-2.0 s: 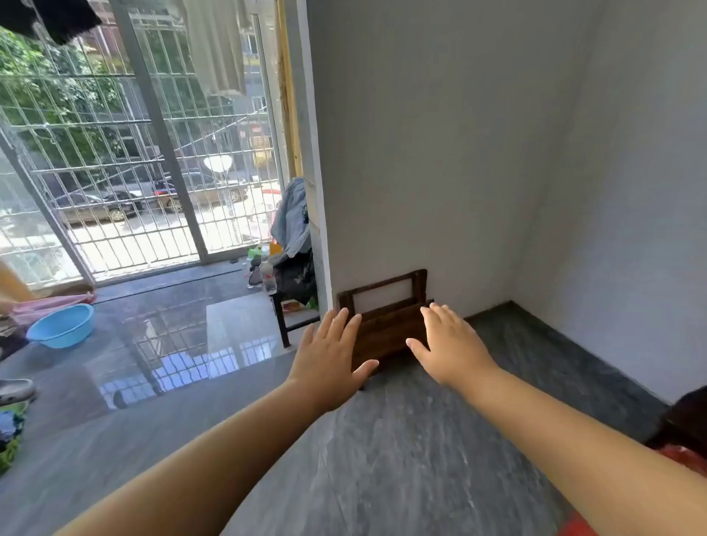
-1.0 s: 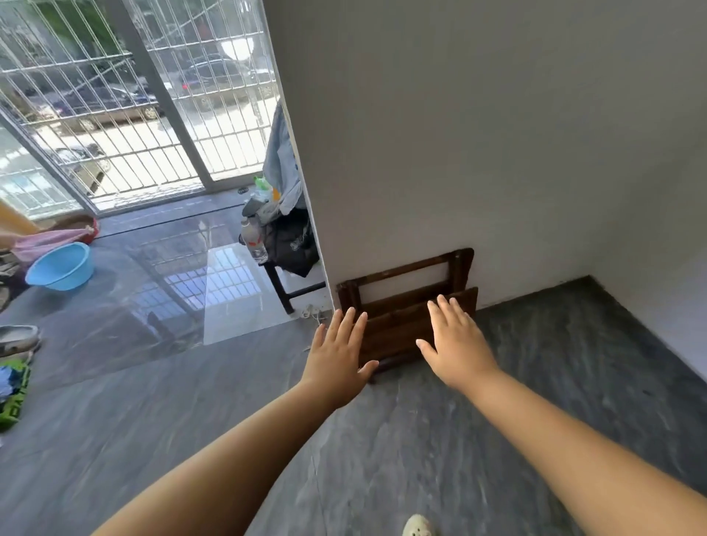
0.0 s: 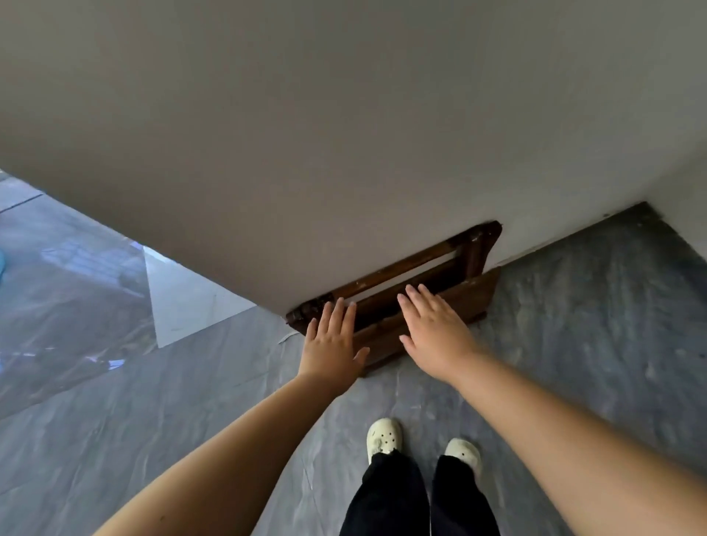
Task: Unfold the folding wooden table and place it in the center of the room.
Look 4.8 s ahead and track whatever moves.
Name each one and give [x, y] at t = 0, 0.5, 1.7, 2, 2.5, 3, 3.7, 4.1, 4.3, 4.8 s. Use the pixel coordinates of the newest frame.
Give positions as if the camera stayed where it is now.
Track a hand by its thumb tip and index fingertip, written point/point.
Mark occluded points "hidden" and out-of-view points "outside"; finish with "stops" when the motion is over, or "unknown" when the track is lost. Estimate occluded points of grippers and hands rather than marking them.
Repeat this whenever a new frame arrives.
folding wooden table: [392, 303] [392, 303] [414, 321] [411, 329] [425, 357] [374, 429] outside outside outside outside
left hand: [368, 339]/[351, 296] [365, 328]/[348, 301] [382, 319]/[372, 321] [387, 327]/[377, 329] [400, 399]/[389, 395] outside outside outside outside outside
right hand: [399, 326]/[401, 284] [384, 304]/[384, 272] [411, 317]/[429, 291] [414, 303]/[452, 297] [422, 360]/[462, 358] [328, 496]/[383, 463] outside outside outside outside

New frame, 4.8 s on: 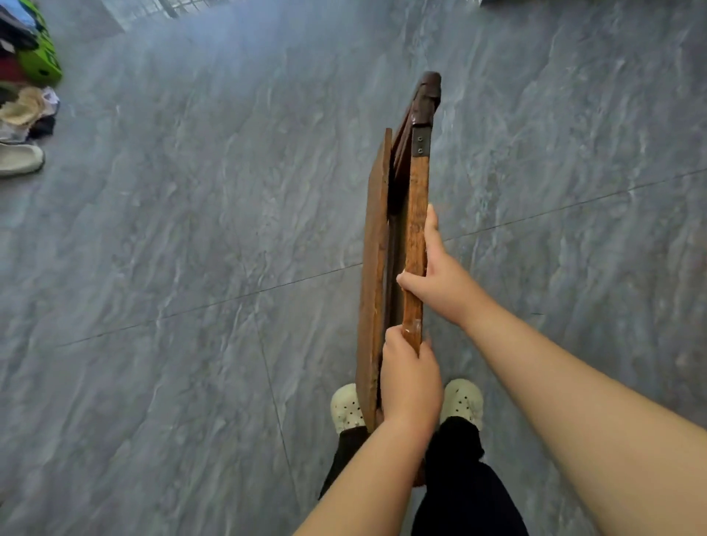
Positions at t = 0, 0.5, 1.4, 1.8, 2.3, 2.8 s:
folding wooden table: [392, 276] [396, 293] [406, 287] [407, 284] [389, 291] [337, 311]
left hand: [421, 330]/[419, 327] [442, 352]/[434, 350] [396, 363]/[406, 317] [382, 334]/[399, 325] [367, 339]/[373, 333] [340, 379]/[319, 363]
right hand: [398, 272]/[430, 199] [399, 295]/[415, 226] [407, 278]/[420, 219] [413, 277]/[426, 218] [412, 277]/[424, 217] [405, 279]/[414, 220]

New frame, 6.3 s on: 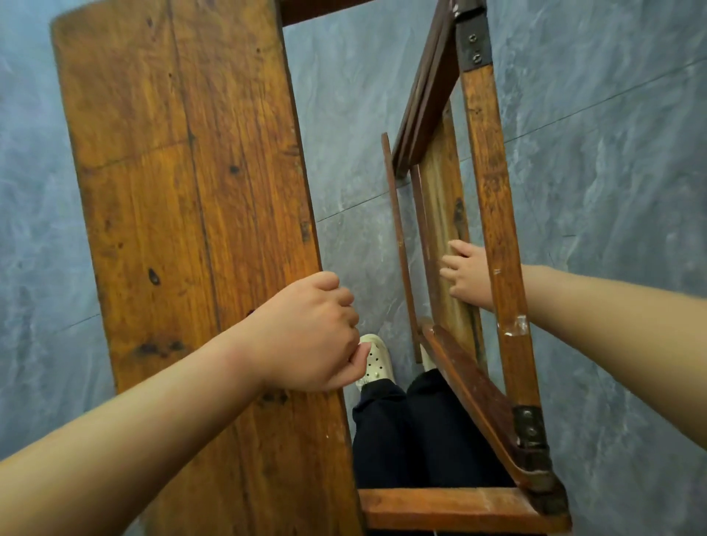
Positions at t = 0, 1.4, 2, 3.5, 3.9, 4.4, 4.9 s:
folding wooden table: [348, 276] [442, 269] [450, 273] [523, 284] [531, 274] [532, 266] [537, 228]
left hand: [365, 336]/[318, 345] [330, 348]/[276, 360] [366, 364]/[305, 378] [501, 356]/[437, 368] [516, 341]/[466, 351] [518, 333]/[467, 335] [543, 293]/[489, 299]

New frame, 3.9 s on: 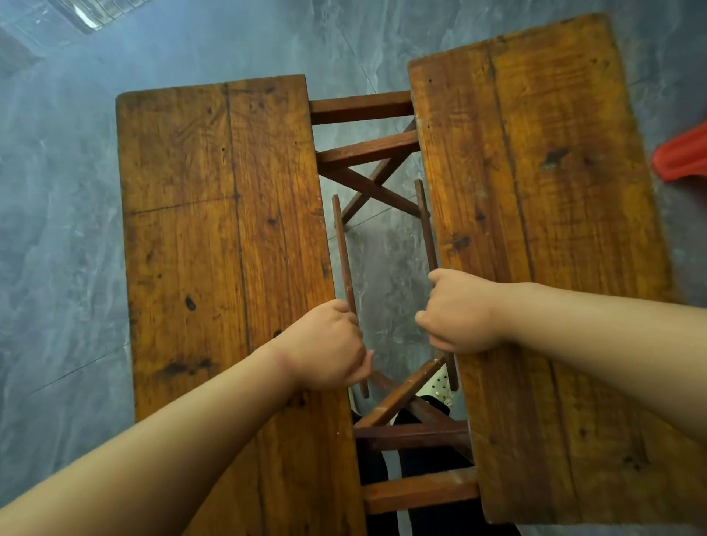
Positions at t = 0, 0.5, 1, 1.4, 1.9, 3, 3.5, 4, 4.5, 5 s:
folding wooden table: [387, 293] [396, 288] [401, 259] [399, 257] [396, 264] [403, 256] [403, 252] [406, 248] stops
left hand: [373, 342]/[334, 352] [387, 338]/[349, 343] [404, 306]/[368, 315] [408, 310]/[369, 318] [408, 323]/[376, 328] [409, 322]/[403, 317] [404, 319]/[411, 311] [399, 329]/[407, 283] [365, 334]/[317, 294] [353, 346]/[283, 320]
right hand: [417, 330]/[440, 323] [413, 330]/[434, 324] [419, 299]/[435, 295] [416, 297]/[428, 292] [415, 296]/[436, 296] [424, 301]/[411, 281] [430, 299]/[409, 280] [446, 319]/[428, 289] [461, 296]/[467, 249] [492, 299]/[525, 250]

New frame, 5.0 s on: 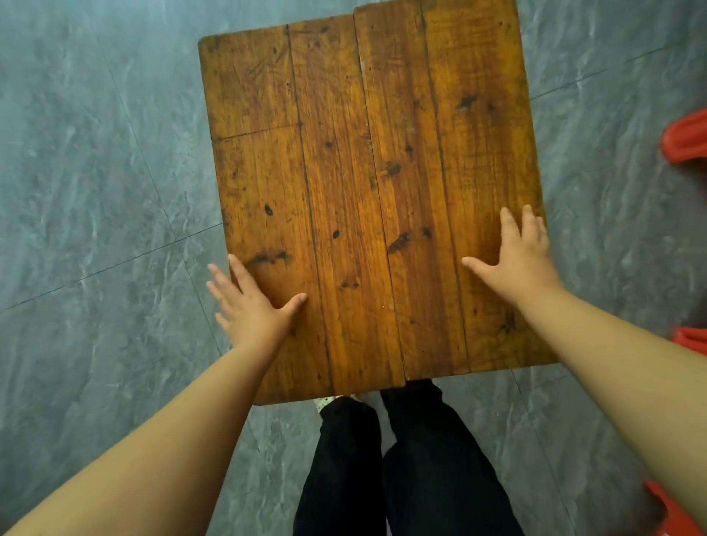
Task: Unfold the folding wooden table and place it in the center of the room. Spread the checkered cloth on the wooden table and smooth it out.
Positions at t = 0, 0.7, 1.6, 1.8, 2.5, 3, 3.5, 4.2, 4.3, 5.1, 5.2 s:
folding wooden table: [378, 188] [382, 192] [385, 181] [384, 181] [351, 262] stops
left hand: [306, 290]/[229, 254] [310, 293]/[231, 279] [326, 292]/[246, 284] [321, 291]/[242, 279] [365, 320]/[319, 263] [240, 343]/[215, 287] unknown
right hand: [462, 253]/[507, 202] [483, 254]/[541, 199] [497, 231]/[548, 164] [496, 232]/[544, 165] [410, 307]/[429, 226] [338, 269]/[342, 164] unknown

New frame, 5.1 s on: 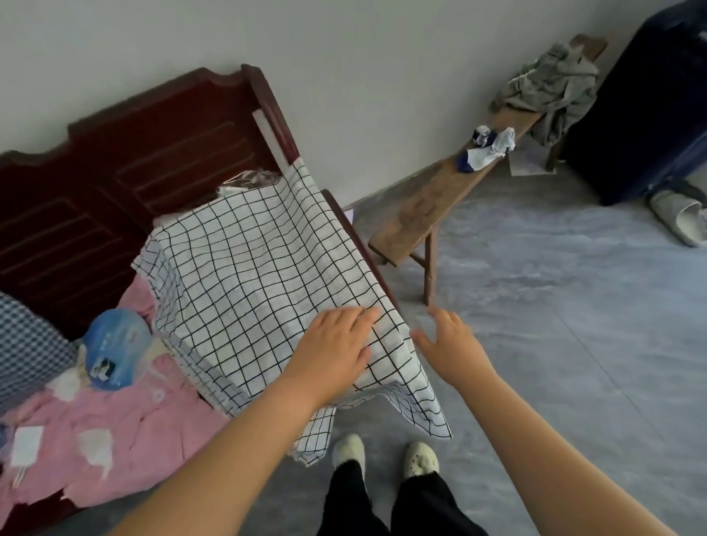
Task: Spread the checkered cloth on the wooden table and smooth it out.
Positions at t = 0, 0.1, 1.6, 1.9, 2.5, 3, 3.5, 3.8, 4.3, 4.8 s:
white checkered cloth: [276, 298] [276, 298] [281, 295] [289, 326] outside outside hidden hidden hidden hidden
left hand: [369, 347]/[374, 312] [372, 324]/[381, 295] [367, 301]/[358, 288] [374, 311]/[364, 295] outside unknown
right hand: [412, 327]/[429, 306] [408, 321]/[427, 304] [397, 355]/[411, 367] [426, 384]/[444, 402] outside unknown

